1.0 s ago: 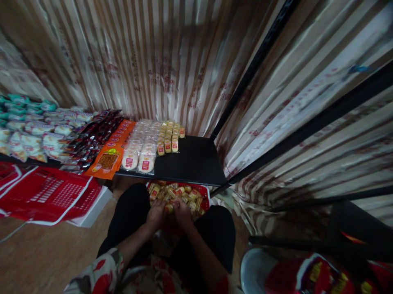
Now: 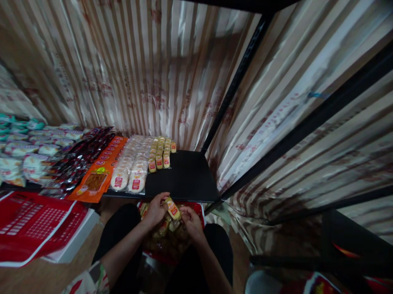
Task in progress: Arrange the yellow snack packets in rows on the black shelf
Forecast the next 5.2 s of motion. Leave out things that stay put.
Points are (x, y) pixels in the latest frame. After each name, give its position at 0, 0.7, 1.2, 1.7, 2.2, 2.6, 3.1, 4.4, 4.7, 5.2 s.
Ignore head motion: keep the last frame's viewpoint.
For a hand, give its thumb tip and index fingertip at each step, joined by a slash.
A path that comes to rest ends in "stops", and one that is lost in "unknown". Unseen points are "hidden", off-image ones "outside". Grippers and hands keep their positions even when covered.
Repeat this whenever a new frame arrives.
yellow snack packet with red label: (173, 209) (182, 175) (178, 154) (175, 152) stops
yellow snack packet with red label: hidden hidden hidden hidden hidden hidden hidden (154, 211) (157, 216) (166, 212)
left hand: (165, 205)/(169, 194) (179, 175)/(181, 168) unknown

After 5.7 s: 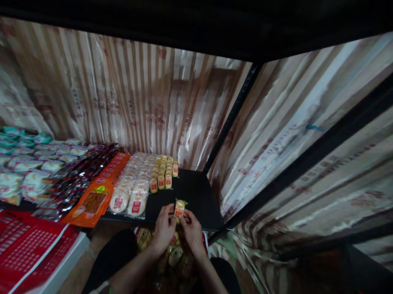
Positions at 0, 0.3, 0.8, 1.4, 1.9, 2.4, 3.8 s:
yellow snack packet with red label: (179, 208) (182, 190) (179, 174) (176, 172) stops
left hand: (172, 216)/(175, 205) (179, 199)/(181, 194) (181, 183)/(179, 179) (179, 181)/(177, 178) unknown
right hand: (180, 215)/(180, 211) (183, 194)/(183, 193) (180, 178)/(179, 177) (178, 177)/(178, 173) (178, 178)/(177, 172) (181, 181)/(180, 174) (157, 280)/(152, 275)

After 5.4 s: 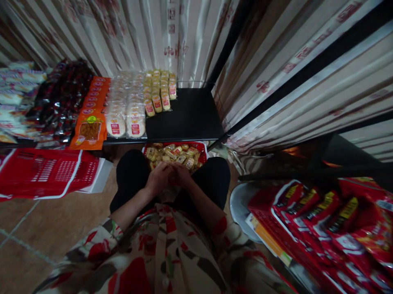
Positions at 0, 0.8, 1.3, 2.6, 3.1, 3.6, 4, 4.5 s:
yellow snack packet with red label: hidden (173, 147) (173, 143) (186, 107) (183, 108) (178, 90) (177, 93) (175, 93)
left hand: (169, 172)/(174, 172) (175, 160)/(172, 149) (168, 148)/(171, 144) (183, 112)/(180, 109) (179, 109)/(183, 101) (183, 102)/(182, 97) stops

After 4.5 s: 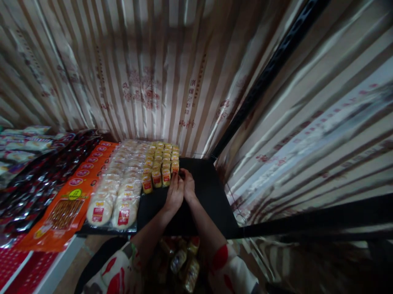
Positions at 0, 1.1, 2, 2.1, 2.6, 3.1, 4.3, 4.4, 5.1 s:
yellow snack packet with red label: hidden hidden (169, 262) (172, 261) (181, 220) (180, 181) (174, 174) stops
left hand: (180, 181)/(180, 175) (162, 275)/(167, 263) (163, 266)/(162, 258) (167, 267)/(164, 258) (169, 241)/(172, 228) (179, 200)/(180, 190) (176, 188)/(178, 181) (176, 189)/(178, 181) (170, 244)/(177, 241)
right hand: (180, 176)/(179, 171) (173, 254)/(169, 249) (181, 266)/(179, 251) (178, 269)/(179, 248) (186, 227)/(191, 208) (184, 185)/(186, 176) (179, 183)/(177, 172) (179, 183)/(177, 171) (180, 229)/(176, 220)

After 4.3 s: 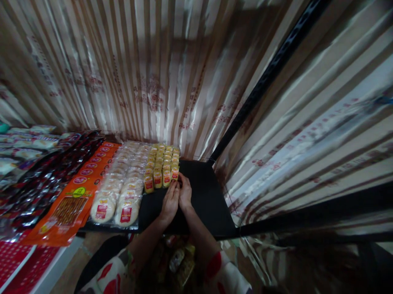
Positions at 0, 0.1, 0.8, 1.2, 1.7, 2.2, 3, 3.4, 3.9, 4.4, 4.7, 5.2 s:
yellow snack packet with red label: hidden hidden hidden hidden hidden (159, 277) (164, 290) (167, 281) (175, 252) (189, 209) (194, 181) (188, 159)
left hand: (177, 188)/(178, 181) (177, 189)/(178, 182) (171, 240)/(178, 238) (147, 279)/(150, 263) (155, 263)/(153, 263) unknown
right hand: (179, 183)/(178, 173) (179, 183)/(178, 172) (181, 226)/(176, 218) (157, 269)/(153, 257) (159, 266)/(154, 253) (175, 270)/(165, 252) (175, 287)/(173, 264) (180, 271)/(177, 259) (181, 245)/(182, 231) (188, 211)/(189, 203) (194, 185)/(194, 179) (189, 164)/(190, 160)

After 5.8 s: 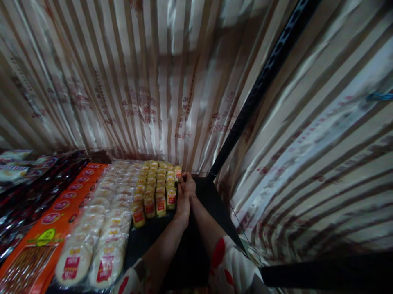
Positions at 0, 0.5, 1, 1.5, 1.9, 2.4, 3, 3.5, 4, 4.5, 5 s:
yellow snack packet with red label: hidden hidden hidden hidden hidden outside outside outside (189, 278) (195, 207) (183, 180)
left hand: (186, 187)/(181, 183) (187, 193)/(185, 188) (188, 237)/(190, 226) outside outside outside unknown
right hand: (181, 177)/(181, 177) (181, 182)/(182, 179) (189, 215)/(186, 210) outside/(171, 292) outside outside outside outside (199, 293)/(196, 265) (198, 213)/(196, 206) (186, 183)/(185, 180)

